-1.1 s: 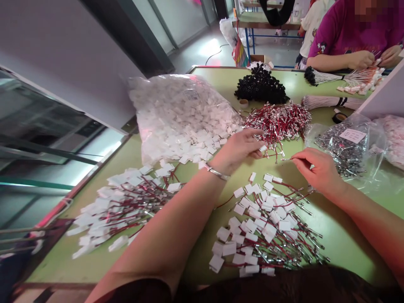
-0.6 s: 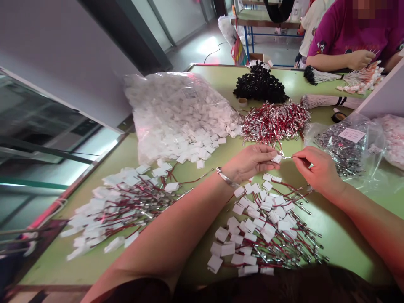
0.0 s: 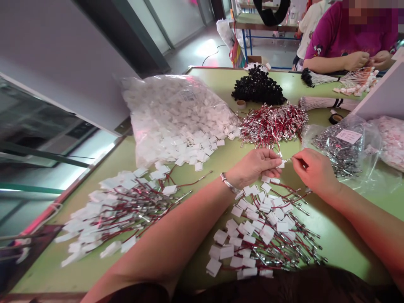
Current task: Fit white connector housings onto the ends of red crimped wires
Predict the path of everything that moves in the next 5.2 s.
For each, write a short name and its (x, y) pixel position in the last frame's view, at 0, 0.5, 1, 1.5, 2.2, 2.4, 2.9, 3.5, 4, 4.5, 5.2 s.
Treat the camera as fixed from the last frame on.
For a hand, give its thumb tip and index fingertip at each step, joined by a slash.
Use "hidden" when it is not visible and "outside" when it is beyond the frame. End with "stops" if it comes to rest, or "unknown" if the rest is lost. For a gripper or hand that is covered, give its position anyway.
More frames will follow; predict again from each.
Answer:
white connector housing: (281, 164) (281, 164) (278, 175) (275, 186) stops
red crimped wire: (290, 160) (286, 164) (292, 179) hidden hidden hidden hidden hidden hidden hidden hidden
red crimped wire: hidden hidden hidden (286, 146) (274, 155) (279, 155) (284, 169) (285, 159) (285, 155) (290, 155) (285, 162)
left hand: (282, 162)/(278, 162) (285, 163)/(279, 164) (282, 176)/(282, 178) (278, 157)/(279, 164) (275, 149)/(273, 156) (279, 155)/(278, 161) (281, 168)/(282, 173) (276, 160)/(279, 164) (220, 143)/(221, 140) (224, 144)/(228, 139) (275, 156)/(280, 152)
right hand: (296, 159)/(295, 166) (290, 164)/(290, 170) (294, 156)/(296, 165) (285, 147)/(284, 153) (314, 159)/(315, 162) (304, 156)/(301, 157) (286, 168)/(291, 175) (288, 164)/(281, 159) (293, 157)/(291, 159) (294, 156)/(292, 162) (288, 162)/(288, 170)

